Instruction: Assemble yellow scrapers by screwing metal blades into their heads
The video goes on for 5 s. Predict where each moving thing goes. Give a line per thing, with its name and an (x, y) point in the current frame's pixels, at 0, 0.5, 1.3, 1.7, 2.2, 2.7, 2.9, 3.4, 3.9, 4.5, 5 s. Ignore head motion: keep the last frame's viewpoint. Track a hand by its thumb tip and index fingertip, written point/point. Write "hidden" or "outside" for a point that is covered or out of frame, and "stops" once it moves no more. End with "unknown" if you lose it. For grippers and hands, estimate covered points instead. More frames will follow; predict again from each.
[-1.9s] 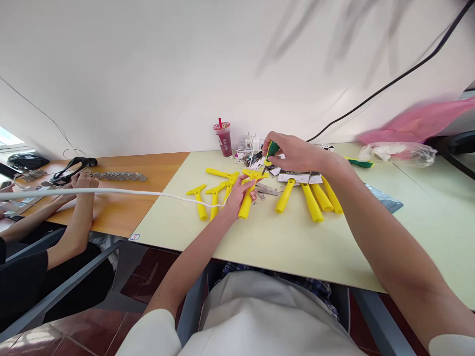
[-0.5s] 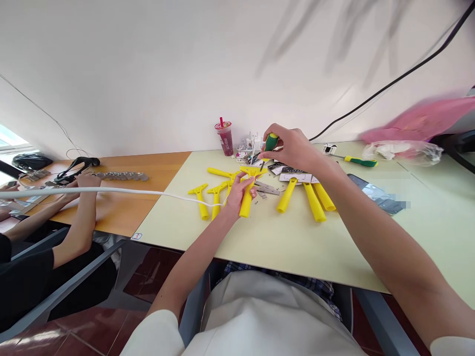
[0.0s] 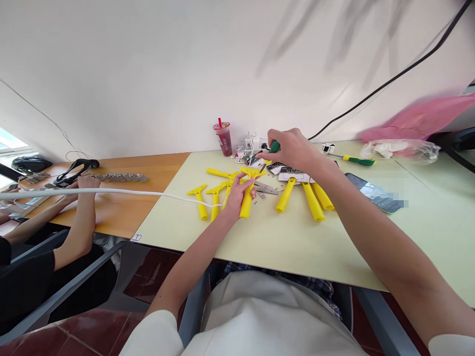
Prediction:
green and yellow screwdriver: (274, 148) (272, 147) (272, 142) (269, 149) (270, 152) (285, 130) (298, 131) hidden hidden hidden (323, 128)
yellow scraper with blade: (247, 198) (247, 197) (250, 194) (252, 196) (250, 194) (246, 190) (244, 184) (241, 182) (243, 183) (247, 187) (246, 151)
left hand: (258, 178)/(247, 173) (256, 176)/(243, 175) (259, 174)/(245, 174) (259, 174)/(247, 175) (256, 171)/(245, 172) (250, 168)/(241, 170) (248, 169)/(241, 168) (245, 169)/(240, 171) (251, 170)/(248, 171) (247, 168)/(251, 170) (245, 129)/(237, 135)
right hand: (255, 156)/(269, 150) (252, 148)/(266, 147) (253, 140)/(270, 141) (252, 148)/(267, 152) (248, 153)/(258, 155) (265, 124)/(273, 131) (281, 130)/(289, 139) (277, 160)/(281, 160) (281, 158)/(287, 156) (276, 155)/(290, 153) (297, 145)/(306, 144)

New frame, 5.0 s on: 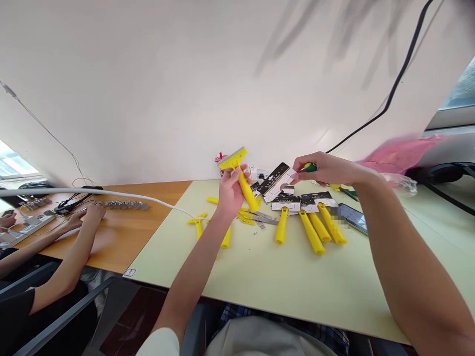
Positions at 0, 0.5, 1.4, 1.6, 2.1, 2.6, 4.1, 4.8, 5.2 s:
green and yellow screwdriver: (310, 167) (324, 165) (300, 165) (302, 164) (302, 163) (302, 164) (301, 167) (314, 161) (308, 169)
yellow scraper with blade: (244, 185) (258, 154) (244, 158) (245, 157) (249, 163) (261, 178) (262, 198) (256, 188) (257, 198)
black and white cardboard sleeve: (276, 182) (280, 182) (262, 178) (264, 175) (260, 176) (260, 171) (260, 172) (266, 158) (272, 166)
left hand: (243, 168)/(236, 172) (246, 131)/(230, 116) (241, 139)/(230, 120) (236, 135)/(232, 122) (243, 147)/(236, 126) (253, 151)/(255, 147) (267, 160)/(263, 158) (267, 168)/(260, 162) (270, 172)/(266, 167)
right hand: (289, 180)/(298, 179) (293, 178)/(304, 179) (269, 168)/(280, 168) (270, 167)/(282, 166) (270, 165)/(282, 165) (270, 163)/(280, 165) (266, 171)/(276, 167) (274, 164)/(293, 163) (277, 173)/(295, 177)

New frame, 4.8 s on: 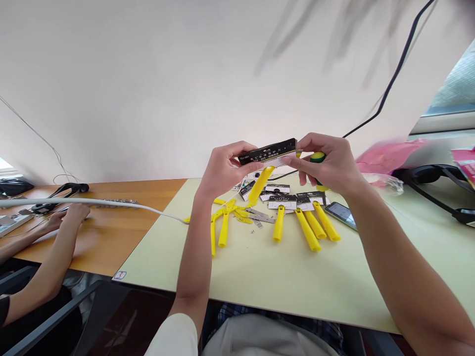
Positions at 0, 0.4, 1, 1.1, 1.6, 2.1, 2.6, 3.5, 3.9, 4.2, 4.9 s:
green and yellow screwdriver: (318, 158) (310, 166) (294, 174) hidden hidden hidden hidden hidden hidden hidden hidden
yellow scraper with blade: (260, 184) (259, 195) (268, 209) (269, 219) (267, 218) (263, 222) (277, 222) (301, 241) (301, 244) (287, 233) (287, 233)
black and white cardboard sleeve: (268, 154) (273, 164) (272, 181) (273, 190) (279, 203) (278, 204) (277, 205) (285, 205) stops
yellow scraper in cardboard sleeve: (279, 222) (279, 222) (279, 222) (279, 222) (279, 222) (279, 222) (289, 226) (314, 251) (318, 258) (321, 243) (321, 243)
left hand: (272, 164)/(262, 158) (271, 169)/(267, 164) (268, 186)/(262, 185) (262, 189)/(257, 185) (257, 180)/(254, 178) (257, 182)/(253, 180) (258, 184)/(253, 181) (250, 220)/(251, 221) (231, 214)/(228, 204) (224, 210)/(228, 202) (228, 209)/(230, 203)
right hand: (279, 161)/(296, 160) (279, 170)/(296, 175) (281, 179)/(282, 184) (278, 186)/(279, 190) (285, 197)/(285, 193) (274, 220)/(265, 215) (289, 212)/(277, 214) (288, 218)/(287, 222) (288, 221)/(287, 225) (265, 221)/(267, 217) (270, 218)/(262, 216)

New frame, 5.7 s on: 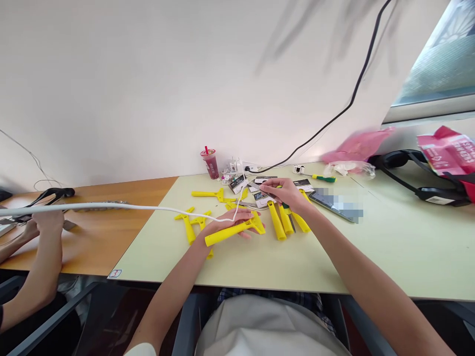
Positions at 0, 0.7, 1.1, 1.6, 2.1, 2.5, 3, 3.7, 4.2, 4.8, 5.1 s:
green and yellow screwdriver: (288, 213) (289, 221) (289, 226) (288, 215) (286, 218) stops
yellow scraper handle: (231, 231) (250, 225) (241, 223) (253, 212) (248, 221) (251, 223) (256, 223) (255, 232) stops
metal scraper blade: (255, 187) (256, 193) (250, 191) (257, 180) (253, 194) (252, 196) (254, 195) (254, 197) (254, 198) (256, 202) (254, 203)
left hand: (256, 215)/(261, 217) (260, 195)/(253, 196) (247, 188)/(244, 190) (242, 194)/(240, 196) (240, 208)/(244, 204) (239, 209)/(242, 206) (229, 215)/(231, 209) (230, 206)/(231, 212) (229, 206)/(232, 209) (240, 198)/(239, 201) (241, 201)/(243, 200)
right hand: (257, 187)/(260, 190) (259, 194)/(260, 196) (254, 193)/(258, 198) (266, 182)/(274, 191) (258, 193)/(267, 200) (258, 194)/(267, 201) (260, 194)/(268, 201) (260, 196)/(265, 202) stops

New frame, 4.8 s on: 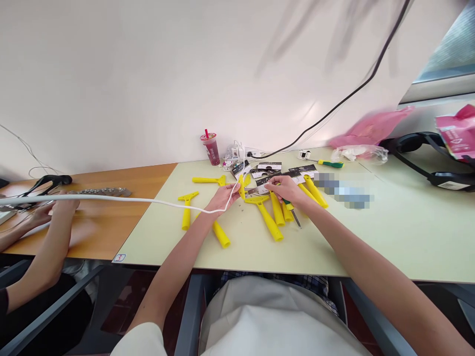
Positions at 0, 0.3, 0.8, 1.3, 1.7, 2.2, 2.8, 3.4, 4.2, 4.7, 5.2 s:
green and yellow screwdriver: (289, 206) (289, 207) (285, 211) (285, 215) (285, 211) (285, 212) (286, 214) (285, 206) (320, 219) hidden hidden
yellow scraper handle: (269, 219) (269, 219) (269, 219) (269, 219) (269, 219) (269, 219) (269, 219) (269, 219) (265, 226) (266, 219) (266, 205)
metal scraper blade: (259, 188) (257, 189) (253, 190) (251, 187) (251, 188) (250, 190) (245, 192) (248, 185) (244, 183) (244, 181) (248, 184)
yellow scraper clamp plate: (242, 187) (244, 188) (243, 189) (253, 199) (261, 194) (265, 197) (263, 204) (272, 185) hidden hidden hidden
left hand: (243, 183)/(242, 186) (244, 187)/(246, 185) (242, 186)/(244, 184) (254, 188)/(259, 196) (258, 199)/(256, 200) (246, 196)/(252, 192) (257, 200)/(250, 205) (247, 186)/(244, 193) (247, 186)/(246, 193) (250, 187)/(244, 193) (246, 180)/(233, 190)
right hand: (263, 186)/(269, 188) (262, 185)/(266, 188) (262, 189)/(259, 188) (250, 189)/(258, 194) (258, 181)/(264, 187) (256, 186)/(259, 191) (250, 193)/(256, 201) (260, 178)/(265, 184) (251, 218)/(263, 217) (261, 215)/(271, 215) (255, 203)/(267, 198)

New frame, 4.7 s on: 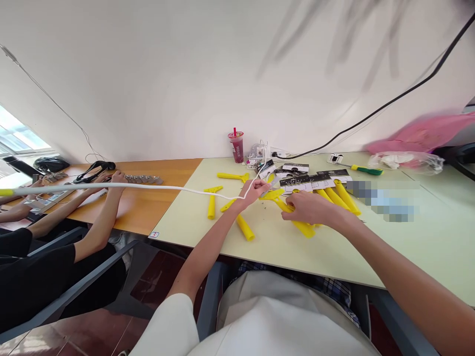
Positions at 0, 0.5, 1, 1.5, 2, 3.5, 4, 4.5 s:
green and yellow screwdriver: hidden hidden hidden hidden (325, 207) (355, 154) (359, 161) hidden
yellow scraper handle: (295, 216) (292, 203) (294, 208) (298, 220) (298, 220) (297, 163) (291, 167) (291, 191)
metal scraper blade: (271, 179) (274, 181) (278, 184) (282, 187) (285, 190) (294, 133) (296, 141) (283, 163)
left hand: (277, 184)/(268, 191) (274, 177)/(259, 186) (275, 183)/(262, 191) (281, 187)/(266, 195) (284, 193)/(275, 199) (298, 122)/(280, 143) (307, 131)/(285, 150) (267, 149)/(265, 167)
right hand: (285, 214)/(296, 214) (280, 201)/(293, 197) (282, 207)/(297, 202) (280, 188)/(289, 192) (281, 193)/(290, 195) (300, 141)/(309, 142) (300, 151)/(309, 153) (289, 164)/(298, 161)

